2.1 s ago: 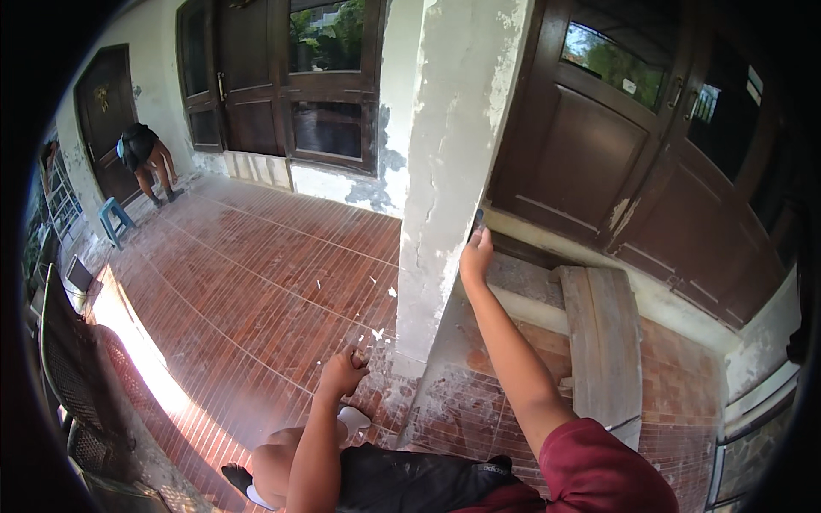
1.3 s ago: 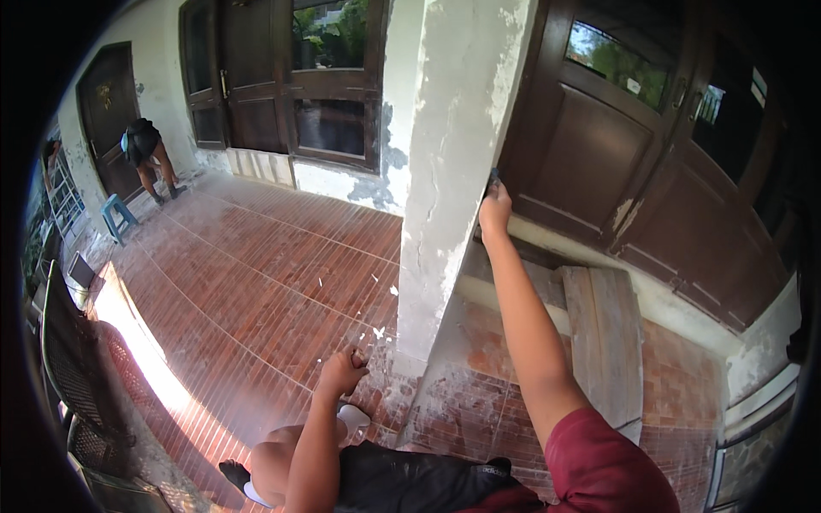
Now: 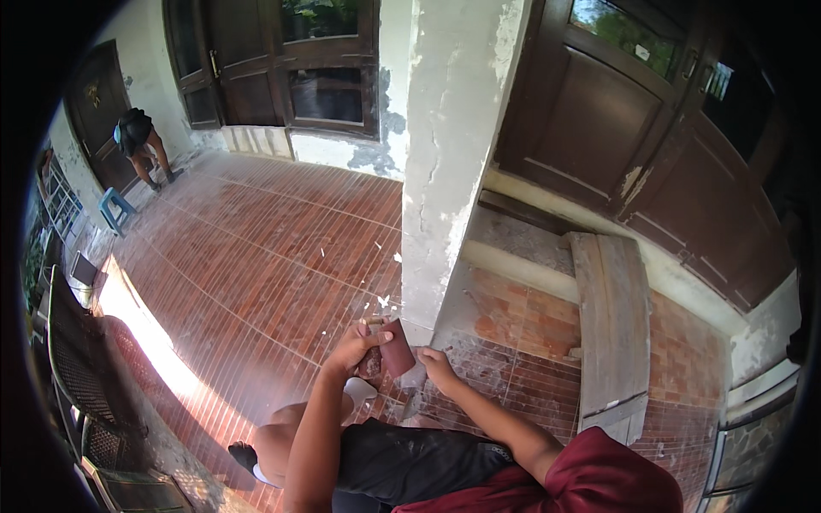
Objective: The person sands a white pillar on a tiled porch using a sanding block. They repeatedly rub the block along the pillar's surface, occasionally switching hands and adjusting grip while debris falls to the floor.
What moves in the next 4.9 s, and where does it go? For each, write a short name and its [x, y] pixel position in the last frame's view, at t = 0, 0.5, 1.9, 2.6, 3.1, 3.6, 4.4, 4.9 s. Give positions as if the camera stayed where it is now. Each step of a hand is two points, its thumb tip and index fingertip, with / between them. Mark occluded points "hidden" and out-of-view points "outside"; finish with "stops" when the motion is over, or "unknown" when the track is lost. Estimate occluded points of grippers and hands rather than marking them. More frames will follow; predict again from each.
worn grey sandpaper piece: [414, 373] [399, 367] [276, 304] hidden hidden hidden [290, 309] [303, 316]
red sandpaper piece with blue label: [396, 348] [389, 327] [426, 383] [426, 383] [430, 384] [435, 386] [461, 323] [472, 221]
dusty brown sanding block: [369, 355] [365, 349] [275, 332] hidden hidden [201, 352] [291, 333] [300, 338]
left hand: [390, 335]/[388, 321] [389, 340]/[384, 325] [256, 298]/[257, 294] [347, 359]/[348, 361] [356, 364]/[357, 365] [220, 342]/[223, 334] [271, 310]/[263, 305] [280, 312]/[273, 308]
right hand: [419, 359]/[411, 353] [412, 333]/[392, 348] [435, 390]/[436, 386] [426, 400]/[430, 396] [431, 398]/[437, 402] [446, 394]/[442, 392] [469, 315]/[471, 313] [472, 218]/[472, 211]

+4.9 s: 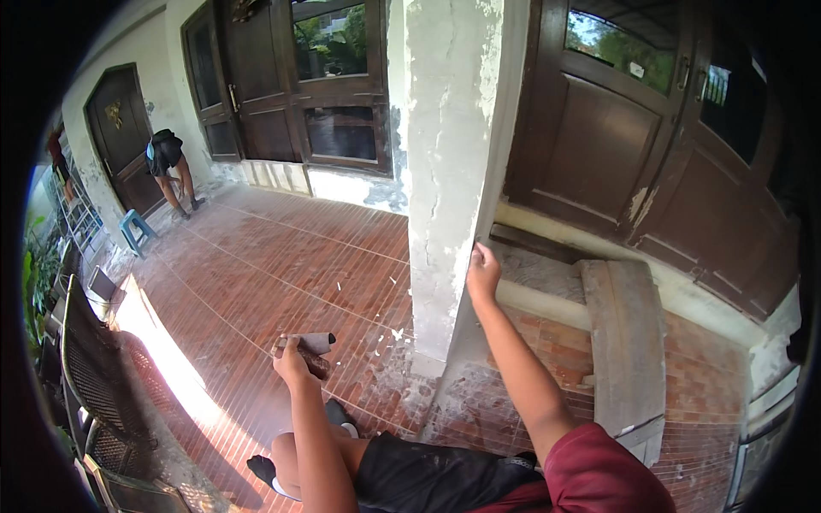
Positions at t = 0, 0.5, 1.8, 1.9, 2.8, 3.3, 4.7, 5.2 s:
worn grey sandpaper piece: [316, 342] [324, 336] [325, 335] [324, 334] [322, 336] [322, 337] [320, 392] [350, 382]
red sandpaper piece with blue label: [476, 254] [470, 267] [469, 276] [469, 276] [467, 280] [467, 279] [436, 376] [432, 372]
dusty brown sanding block: [312, 363] [320, 358] [320, 359] [321, 358] [319, 360] [319, 361] [298, 372] [334, 358]
left hand: [294, 338]/[288, 334] [300, 331]/[294, 327] [299, 329]/[292, 323] [299, 329]/[291, 324] [297, 330]/[289, 326] [296, 330]/[289, 325] [310, 375]/[303, 369] [343, 363]/[337, 364]
right hand: [476, 251]/[476, 245] [471, 263]/[473, 251] [468, 275]/[474, 259] [469, 274]/[475, 259] [468, 279]/[473, 264] [470, 276]/[474, 261] [444, 362]/[436, 357] [434, 367]/[440, 355]

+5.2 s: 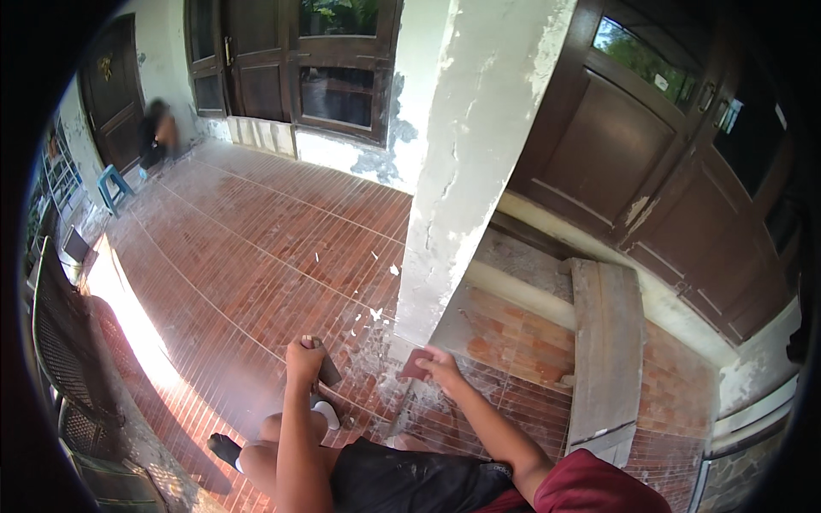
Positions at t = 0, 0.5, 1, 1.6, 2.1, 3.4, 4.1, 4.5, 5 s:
worn grey sandpaper piece: [328, 371] [335, 370] [330, 374] [340, 368] [346, 364] [332, 376] stops
red sandpaper piece with blue label: [417, 364] [484, 252] [475, 257] [474, 259] [476, 255] [478, 252] [473, 264] stops
dusty brown sanding block: [312, 344] [320, 340] [314, 343] [327, 336] [334, 332] [323, 342] [334, 337] stops
left hand: [321, 350]/[314, 350] [330, 345]/[323, 346] [326, 347]/[317, 348] [341, 341]/[330, 343] [347, 338]/[336, 341] [335, 349]/[323, 349] [343, 343]/[333, 342] stops
right hand: [419, 359]/[425, 344] [479, 258]/[480, 250] [474, 258]/[473, 246] [471, 264]/[472, 247] [473, 262]/[475, 244] [473, 261]/[474, 243] [469, 269]/[472, 253] stops

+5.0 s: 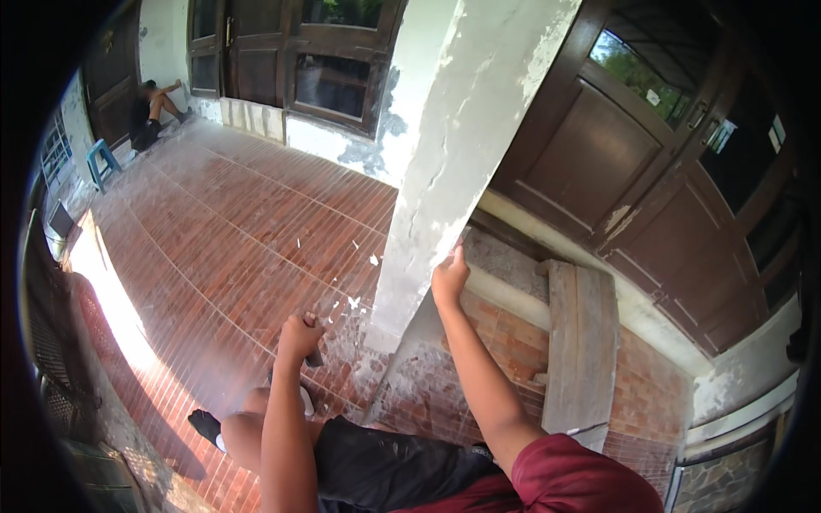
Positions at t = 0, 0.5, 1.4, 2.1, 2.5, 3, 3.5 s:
worn grey sandpaper piece: [314, 357] [312, 357] [347, 349] [360, 339] [366, 337] [415, 314] [474, 244]
red sandpaper piece with blue label: [455, 251] [454, 253] [365, 352] [347, 364] [343, 357] hidden hidden
dusty brown sanding block: [309, 321] [306, 321] [320, 356] [322, 349] [327, 344] [321, 327] [315, 325]
left hand: [320, 329]/[309, 325] [318, 330]/[307, 325] [343, 338]/[344, 310] [334, 316]/[331, 308] [351, 329]/[339, 307] [332, 332]/[325, 315] [321, 329]/[315, 318]
right hand: [451, 257]/[451, 243] [450, 256]/[452, 242] [369, 336]/[354, 336] [374, 325]/[357, 327] [380, 323]/[364, 322] [422, 304]/[415, 301] [474, 244]/[476, 246]

